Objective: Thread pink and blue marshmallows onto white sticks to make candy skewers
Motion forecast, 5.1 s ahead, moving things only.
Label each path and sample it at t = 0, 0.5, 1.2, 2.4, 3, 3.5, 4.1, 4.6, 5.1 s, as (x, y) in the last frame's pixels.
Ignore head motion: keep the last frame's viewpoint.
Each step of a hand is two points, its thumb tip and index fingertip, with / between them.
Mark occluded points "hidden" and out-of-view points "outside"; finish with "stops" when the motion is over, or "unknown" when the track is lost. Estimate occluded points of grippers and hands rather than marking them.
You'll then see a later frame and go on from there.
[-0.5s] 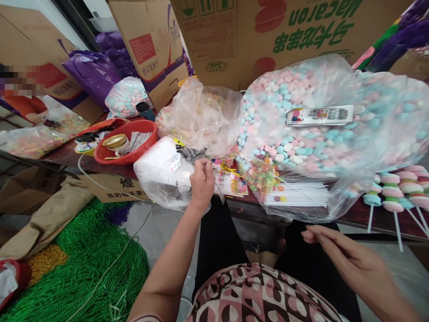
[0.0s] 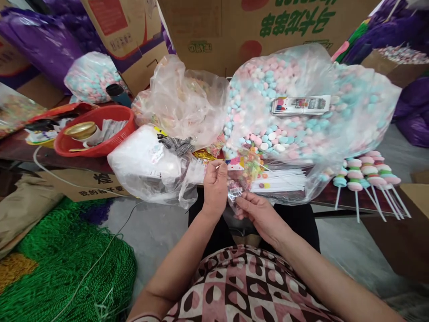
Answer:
clear printed candy wrapper: (232, 189) (245, 190) (253, 186) (257, 202) (256, 188) (255, 186) (254, 183) (253, 191) (256, 198)
pink and white marshmallow skewer: hidden hidden hidden hidden (404, 166) (383, 173) (327, 198) (300, 202) (307, 207)
left hand: (225, 163)/(226, 166) (231, 176)/(249, 173) (244, 186)/(248, 198) (247, 189)/(244, 203) (252, 185)/(248, 192) (248, 184)/(245, 190) (242, 179)/(242, 194) (241, 186)/(243, 197) (243, 190)/(250, 192)
right hand: (237, 196)/(236, 203) (249, 197)/(254, 213) (261, 194)/(259, 180) (275, 191)/(276, 207) (364, 189)/(350, 188) (377, 189)/(368, 193) (374, 220)/(361, 220) (346, 222)/(335, 217) (351, 225)/(341, 220)

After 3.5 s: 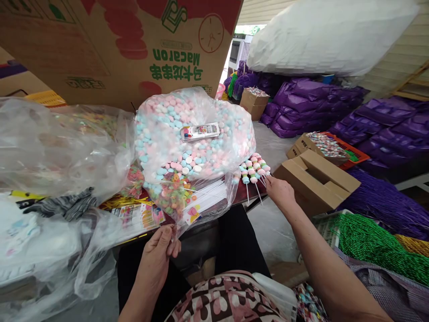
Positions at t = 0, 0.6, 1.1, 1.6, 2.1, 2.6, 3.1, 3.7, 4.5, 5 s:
clear printed candy wrapper: (186, 219) (179, 219) (178, 229) (185, 234) (185, 229) (188, 238) (187, 235) (183, 230) (188, 242) (174, 235)
pink and white marshmallow skewer: (263, 170) (232, 209) (216, 223) (222, 224) (222, 223) (222, 225) (220, 225) (222, 223) (183, 221) (189, 201)
left hand: (172, 225)/(175, 230) (160, 225)/(169, 239) (160, 234)/(171, 241) (166, 235)/(179, 231) (165, 235)/(176, 230) (168, 237)/(180, 232) (168, 235)/(180, 230) (164, 234)/(175, 229) (191, 239)/(194, 231) (161, 230)/(168, 233)
right hand: (265, 181)/(264, 184) (259, 213)/(256, 215) (246, 224)/(241, 222) (251, 224)/(245, 222) (251, 225)/(247, 221) (250, 226)/(246, 221) (249, 226)/(245, 222) (250, 221)/(247, 221) (199, 237)/(197, 240) (208, 225)/(208, 225)

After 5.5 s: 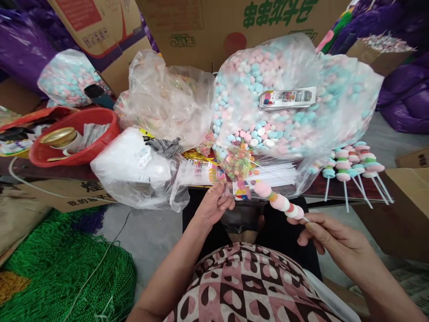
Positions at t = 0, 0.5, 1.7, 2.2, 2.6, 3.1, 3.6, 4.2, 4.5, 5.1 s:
clear printed candy wrapper: (237, 189) (243, 196) (238, 180) (239, 174) (231, 178) (233, 181) (228, 175) (227, 174) (220, 172) (221, 174)
pink and white marshmallow skewer: (280, 202) (277, 205) (268, 202) (259, 198) (252, 198) (248, 197) (247, 194) (244, 196) (236, 197) (238, 195)
left hand: (225, 181)/(227, 191) (229, 187)/(234, 191) (247, 195)/(248, 196) (256, 190)/(254, 193) (247, 191)/(248, 172) (248, 175)/(246, 180) (257, 196)/(254, 182) (253, 196)/(261, 193) (232, 176)/(239, 177) (229, 179)/(237, 170)
right hand: (305, 222)/(292, 218) (313, 221)/(305, 216) (292, 221)/(283, 220) (277, 219)/(269, 220) (271, 217)/(262, 217) (262, 222)/(252, 221) (262, 222)/(252, 220) (259, 225)/(251, 229) (255, 227)/(247, 230) (256, 222)/(249, 226)

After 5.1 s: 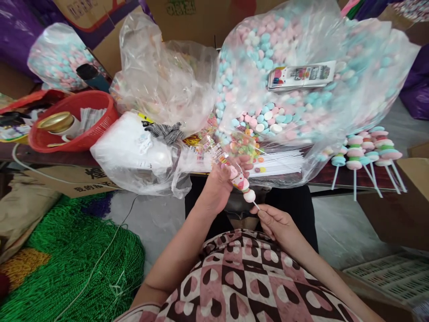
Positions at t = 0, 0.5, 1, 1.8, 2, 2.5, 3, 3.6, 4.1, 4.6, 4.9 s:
clear printed candy wrapper: (223, 159) (227, 155) (235, 153) (251, 161) (255, 166) (264, 178) (260, 175) (255, 180) (261, 181) (241, 153) (236, 151)
pink and white marshmallow skewer: (241, 182) (242, 174) (241, 176) (251, 189) (252, 190) (257, 194) (255, 191) (251, 192) (255, 192) (240, 179) (244, 174)
left hand: (232, 163)/(240, 156) (241, 162)/(251, 163) (247, 176)/(253, 170) (262, 190)/(260, 197) (261, 192)/(259, 197) (259, 192)/(261, 200) (261, 190)/(261, 195) (257, 192)/(256, 198) (257, 195)/(260, 192) (246, 180)/(246, 174) (249, 175)/(248, 170)
right hand: (258, 209)/(251, 213) (254, 205)/(246, 206) (266, 197)/(258, 194) (261, 186)/(258, 187) (262, 189)/(261, 192) (264, 193)/(265, 196) (265, 191)/(258, 189) (262, 189)/(257, 189) (266, 193)/(264, 195) (266, 197)/(261, 189) (249, 209)/(241, 205)

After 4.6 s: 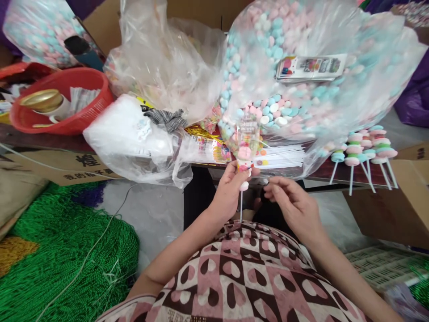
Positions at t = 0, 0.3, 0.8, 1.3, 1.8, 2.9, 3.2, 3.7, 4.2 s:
clear printed candy wrapper: (247, 143) (242, 140) (234, 146) (241, 143) (243, 143) (242, 144) (236, 151) (236, 152) (239, 148)
pink and white marshmallow skewer: (244, 169) (248, 165) (243, 172) (254, 166) (256, 166) (253, 167) (251, 167) (243, 167) (245, 164)
left hand: (251, 170)/(250, 165) (255, 165)/(253, 161) (250, 155)/(251, 154) (247, 161)/(245, 163) (250, 169)/(249, 168) (244, 167)/(246, 166) (240, 171)/(244, 172) (237, 172)/(240, 172) (252, 165)/(250, 162)
right hand: (269, 188)/(264, 181) (251, 199)/(243, 195) (253, 202)/(242, 201) (265, 195)/(255, 188) (267, 198)/(258, 188) (266, 198)/(256, 189) (267, 194)/(259, 182) (256, 191)/(246, 181) (255, 196)/(247, 184)

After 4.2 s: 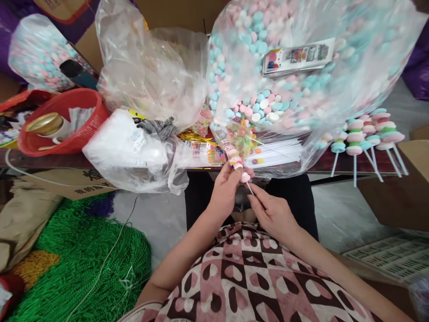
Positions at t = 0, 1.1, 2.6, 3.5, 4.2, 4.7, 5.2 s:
clear printed candy wrapper: (230, 150) (248, 157) (256, 165) (262, 164) (230, 165) (239, 164) (240, 158)
pink and white marshmallow skewer: (238, 165) (250, 173) (255, 179) (257, 175) (241, 176) (247, 175) (241, 170)
left hand: (244, 166)/(243, 162) (255, 180)/(248, 165) (260, 187)/(263, 175) (258, 187)/(257, 171) (236, 166)/(238, 155) (245, 171)/(253, 170) (254, 178)/(250, 179)
right hand: (250, 198)/(243, 185) (260, 179)/(254, 177) (264, 183)/(260, 178) (263, 189)/(258, 188) (252, 195)/(246, 197) (250, 193)/(249, 202) (265, 184)/(259, 178)

